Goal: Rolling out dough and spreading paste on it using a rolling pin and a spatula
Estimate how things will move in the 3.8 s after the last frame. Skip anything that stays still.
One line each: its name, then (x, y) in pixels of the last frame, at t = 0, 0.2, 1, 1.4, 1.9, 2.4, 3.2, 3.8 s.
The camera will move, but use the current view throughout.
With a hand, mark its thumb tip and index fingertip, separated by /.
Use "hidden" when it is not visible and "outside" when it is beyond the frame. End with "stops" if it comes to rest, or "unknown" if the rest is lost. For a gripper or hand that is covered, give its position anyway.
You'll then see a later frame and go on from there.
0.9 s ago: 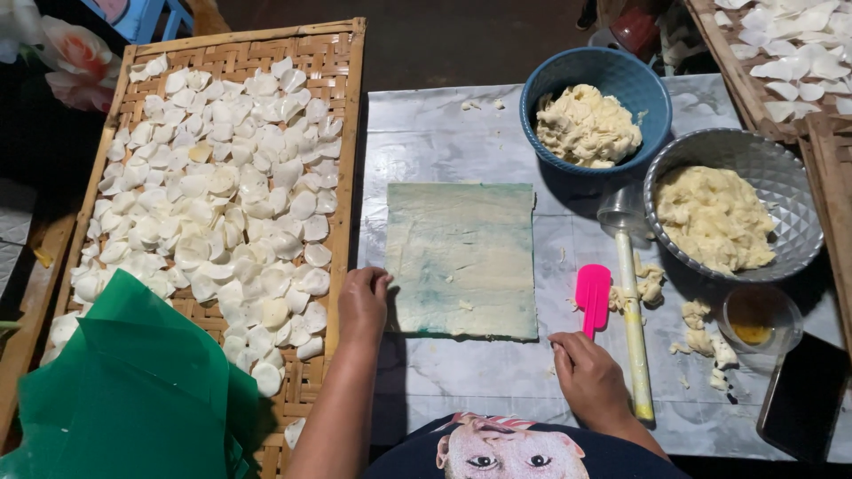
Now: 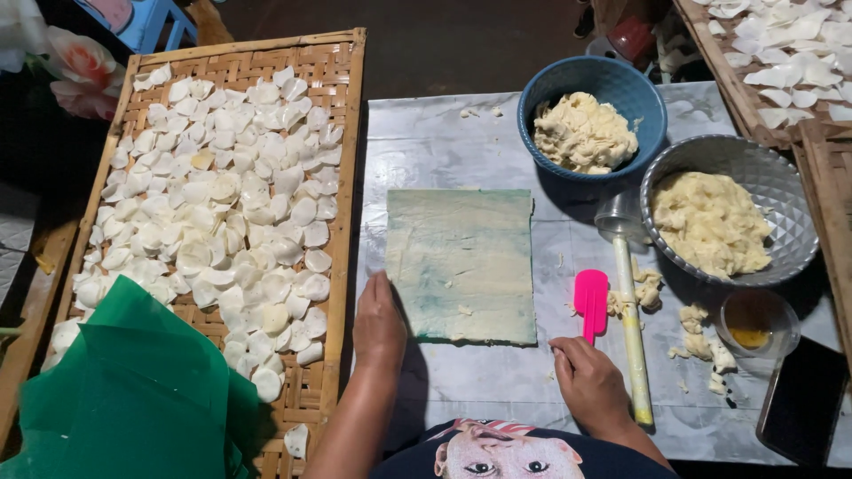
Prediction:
left hand: (387, 304)/(382, 273) (416, 304)/(396, 279) (416, 306)/(392, 277) (428, 310)/(392, 280) (443, 334)/(424, 295) (480, 341)/(448, 305) (468, 343)/(475, 298) (481, 342)/(491, 305)
right hand: (561, 358)/(555, 345) (561, 358)/(553, 345) (568, 356)/(566, 341) (570, 356)/(565, 344) (570, 357)/(563, 347) (575, 356)/(565, 346) (586, 350)/(577, 338) (608, 258)/(622, 223)

